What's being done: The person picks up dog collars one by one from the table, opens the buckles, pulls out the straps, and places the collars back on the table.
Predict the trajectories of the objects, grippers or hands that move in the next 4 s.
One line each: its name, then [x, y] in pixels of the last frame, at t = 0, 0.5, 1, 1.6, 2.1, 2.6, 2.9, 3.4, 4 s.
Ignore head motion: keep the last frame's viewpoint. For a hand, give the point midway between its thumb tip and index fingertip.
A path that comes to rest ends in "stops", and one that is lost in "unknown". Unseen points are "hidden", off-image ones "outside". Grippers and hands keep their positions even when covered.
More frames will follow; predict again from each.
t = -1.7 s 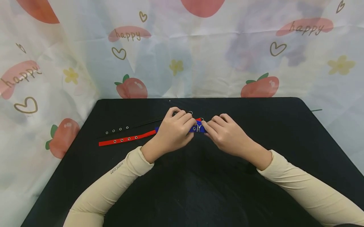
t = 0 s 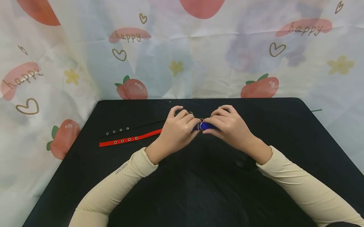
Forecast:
blue dog collar: [204, 126] [203, 127] [202, 127] [204, 128] [203, 129] [203, 130] [203, 131] [202, 133] [198, 138]
right hand: [211, 127] [213, 126] [214, 126] [214, 127] [215, 126] [215, 128] [217, 128] stops

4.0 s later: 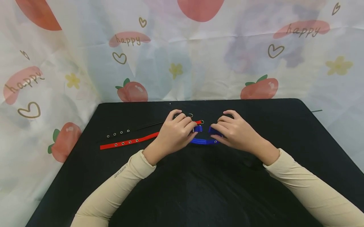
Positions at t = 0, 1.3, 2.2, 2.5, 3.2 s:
blue dog collar: [197, 139] [199, 143] [183, 129] [168, 131] [165, 145]
left hand: [202, 128] [208, 132] [179, 130] [157, 134] [143, 153]
right hand: [217, 131] [220, 130] [233, 123] [222, 122] [211, 132]

